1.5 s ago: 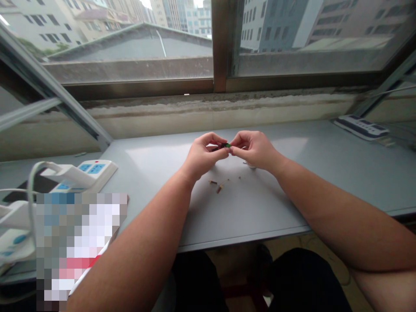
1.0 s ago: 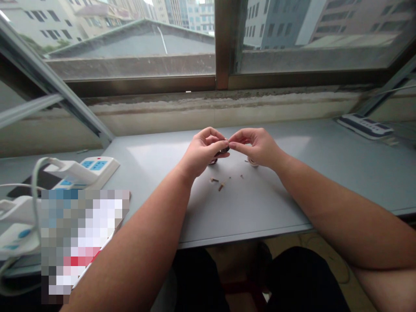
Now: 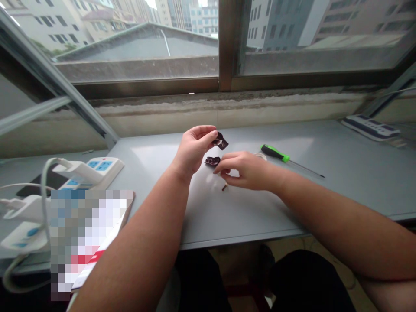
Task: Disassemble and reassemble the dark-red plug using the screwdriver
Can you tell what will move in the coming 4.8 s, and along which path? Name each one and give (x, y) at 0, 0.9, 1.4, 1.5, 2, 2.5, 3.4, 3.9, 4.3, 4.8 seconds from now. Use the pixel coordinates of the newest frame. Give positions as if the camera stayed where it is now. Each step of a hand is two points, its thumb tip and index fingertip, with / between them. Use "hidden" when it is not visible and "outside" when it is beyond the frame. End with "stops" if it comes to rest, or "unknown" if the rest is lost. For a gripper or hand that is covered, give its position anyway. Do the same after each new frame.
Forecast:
dark-red plug body with green switch: (220, 141) (226, 138) (227, 140) (227, 140) (224, 142) (224, 144) (209, 136) (215, 139) (220, 143) (221, 144)
metal plug prong: (218, 174) (235, 139) (235, 141) (235, 141) (235, 144) (236, 146) (222, 137) (231, 141) (232, 142) (234, 143)
metal plug prong with thin wire: (224, 187) (224, 187) (224, 187) (224, 187) (224, 187) (224, 187) (225, 188) (238, 159) (233, 144) (233, 147)
left hand: (221, 132)/(215, 130) (229, 137)/(226, 131) (230, 140)/(224, 137) (233, 142)/(224, 138) (238, 146)/(220, 141) (238, 149)/(219, 143) (221, 140)/(204, 135) (227, 145)/(223, 134) (231, 150)/(227, 141) (234, 151)/(226, 144)
right hand: (224, 175)/(216, 177) (236, 144)/(235, 140) (241, 145)/(238, 144) (242, 144)/(239, 146) (240, 147)/(240, 146) (239, 149)/(246, 154) (231, 188)/(225, 192) (241, 158)/(235, 160) (232, 144)/(237, 159) (232, 148)/(237, 158)

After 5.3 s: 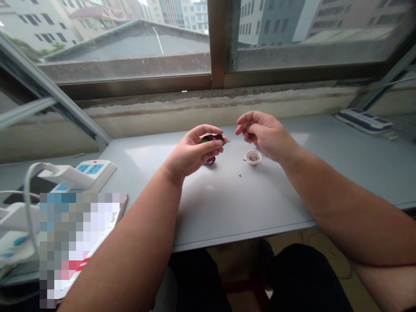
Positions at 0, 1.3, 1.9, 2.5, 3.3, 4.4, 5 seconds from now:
dark-red plug body with green switch: (213, 140) (212, 141) (212, 141) (213, 142) (214, 144) stops
metal plug prong with thin wire: hidden (240, 132) (239, 142) (232, 137) (226, 142) (226, 142) (228, 140)
left hand: (223, 145)/(220, 134) (225, 147)/(221, 139) (224, 147)/(221, 139) (226, 148)/(222, 141) stops
right hand: (246, 132)/(241, 123) (234, 133)/(244, 126) (234, 133)/(241, 126) (235, 134)/(240, 129) (226, 145)/(231, 141) (229, 145)/(230, 145) (232, 143)/(230, 142)

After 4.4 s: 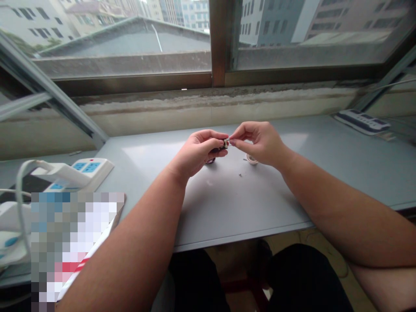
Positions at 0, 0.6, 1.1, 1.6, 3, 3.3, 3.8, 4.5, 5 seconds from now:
dark-red plug body with green switch: (218, 146) (216, 143) (216, 143) (212, 137) (206, 141) (213, 144) (218, 143) (221, 145) (226, 142)
dark-red plug cover half: (210, 160) (210, 160) (210, 160) (210, 160) (244, 136) (235, 135) (228, 135) (225, 141) (231, 138)
metal plug prong with thin wire: (227, 141) (229, 138) (229, 141) (227, 140) (217, 133) (223, 138) hidden hidden hidden
left hand: (225, 143)/(227, 139) (228, 143)/(226, 138) (225, 140)/(221, 135) (222, 140)/(217, 134) (208, 141)/(210, 131) (213, 139)/(211, 134) (216, 133)/(218, 135) (223, 136)/(225, 138) (230, 136)/(230, 133)
right hand: (230, 144)/(231, 144) (233, 142)/(231, 141) (234, 148)/(236, 140) (238, 142)/(241, 139) (230, 140)/(234, 129) (234, 146)/(236, 133) (231, 143)/(228, 132) (230, 149)/(224, 140) (231, 145)/(233, 139)

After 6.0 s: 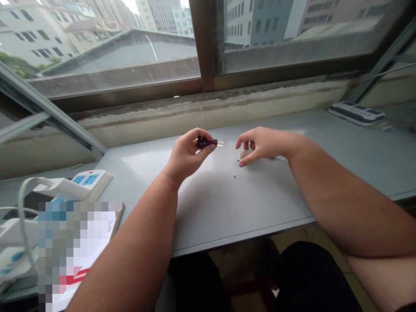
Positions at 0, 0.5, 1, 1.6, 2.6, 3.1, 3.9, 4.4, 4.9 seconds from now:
dark-red plug body with green switch: (206, 144) (207, 150) (216, 155) (213, 152) (207, 153) (211, 154) (221, 156) stops
dark-red plug cover half: (206, 141) (208, 148) (218, 155) (215, 150) (209, 150) (213, 151) (222, 154) stops
white lamp socket: (246, 156) (247, 155) (232, 144) (222, 146) (235, 146) stops
metal plug prong: (220, 146) (215, 154) (220, 165) (215, 163) hidden hidden (229, 165) (231, 163) (235, 160)
metal plug prong with thin wire: (220, 142) (217, 151) hidden hidden hidden hidden hidden hidden (236, 157)
small metal nut: (235, 177) (235, 177) (235, 177) (235, 177) (235, 177) (224, 156) hidden hidden hidden
left hand: (218, 149)/(213, 143) (210, 141)/(209, 145) (219, 157)/(218, 144) (215, 149)/(220, 141) (206, 149)/(212, 141) (210, 150)/(216, 143) (219, 155)/(220, 147) (220, 156)/(220, 143) (227, 161)/(223, 142)
right hand: (240, 167)/(237, 151) (246, 165)/(243, 155) (240, 152)/(228, 140) (228, 156)/(224, 141) (238, 174)/(234, 171) (227, 157)/(225, 160) (223, 150)/(222, 150) (222, 150)/(223, 149) (231, 145)/(222, 139)

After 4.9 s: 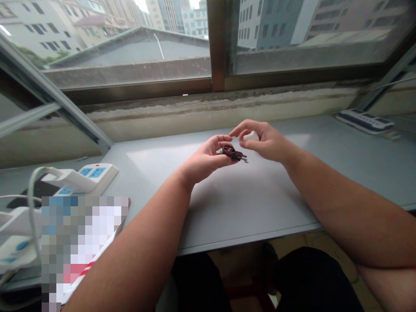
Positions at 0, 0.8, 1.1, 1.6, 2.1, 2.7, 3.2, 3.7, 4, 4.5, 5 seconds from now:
dark-red plug body with green switch: (231, 154) (229, 153) (230, 151) (230, 150) (229, 151) (231, 145) (233, 154) (236, 151) (236, 151) (232, 151) (236, 163)
dark-red plug cover half: (231, 152) (230, 149) (230, 149) (231, 148) (230, 149) (231, 143) (236, 152) (239, 149) (239, 148) (235, 149) (239, 162)
white lamp socket: (250, 140) (245, 136) (242, 138) (237, 140) (233, 142) (229, 134) (227, 143) (228, 142) (228, 143) (226, 145) (231, 160)
green and black screwdriver: (281, 156) (281, 156) (281, 156) (281, 156) (281, 156) (281, 156) hidden hidden hidden hidden (275, 150)
metal plug prong: (244, 159) (240, 162) (240, 162) (238, 162) (239, 161) hidden hidden hidden hidden (243, 149) (246, 163)
metal plug prong with thin wire: (245, 157) hidden hidden hidden hidden hidden hidden hidden hidden (242, 146) (246, 159)
left hand: (236, 160)/(232, 142) (235, 157)/(232, 143) (235, 156)/(236, 143) (235, 154)/(236, 145) (235, 154)/(236, 144) (241, 149)/(228, 129) (238, 148)/(229, 137) (238, 146)/(230, 132) (239, 145)/(233, 137) (237, 154)/(225, 142) (238, 172)/(227, 156)
right hand: (241, 145)/(232, 138) (242, 146)/(245, 131) (242, 148)/(240, 133) (240, 152)/(234, 132) (235, 153)/(234, 140) (223, 154)/(225, 132) (227, 165)/(223, 147) (229, 161)/(227, 145) (228, 161)/(229, 146) (245, 156)/(235, 130) (259, 145)/(260, 139)

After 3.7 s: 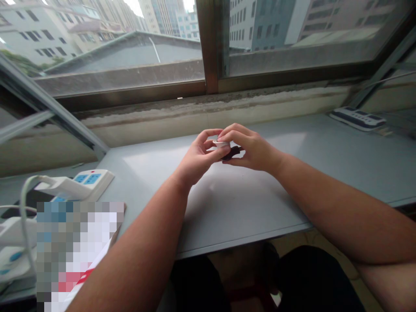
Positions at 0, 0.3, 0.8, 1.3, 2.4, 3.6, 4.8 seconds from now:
dark-red plug body with green switch: (230, 153) (231, 153) (227, 153) (231, 165) (234, 168) (234, 169) hidden
dark-red plug cover half: (233, 151) (233, 151) (229, 151) (234, 164) (238, 166) (238, 167) hidden
white lamp socket: (222, 145) (222, 145) (221, 147) (226, 162) (230, 164) (230, 165) hidden
green and black screwdriver: hidden hidden hidden (270, 150) (248, 125) (247, 131) (243, 140)
metal plug prong: hidden hidden (237, 151) (242, 164) (244, 168) (244, 169) hidden
metal plug prong with thin wire: hidden hidden (236, 148) (241, 161) (242, 163) (242, 163) hidden
left hand: (231, 148)/(224, 134) (232, 147)/(227, 139) (231, 156)/(219, 144) (233, 173)/(222, 158) (236, 176)/(227, 162) (235, 176)/(233, 162) unknown
right hand: (224, 163)/(221, 147) (223, 164)/(223, 148) (240, 157)/(229, 132) (254, 145)/(255, 140) (255, 117)/(263, 85) (250, 133)/(261, 118) (229, 157)/(246, 132)

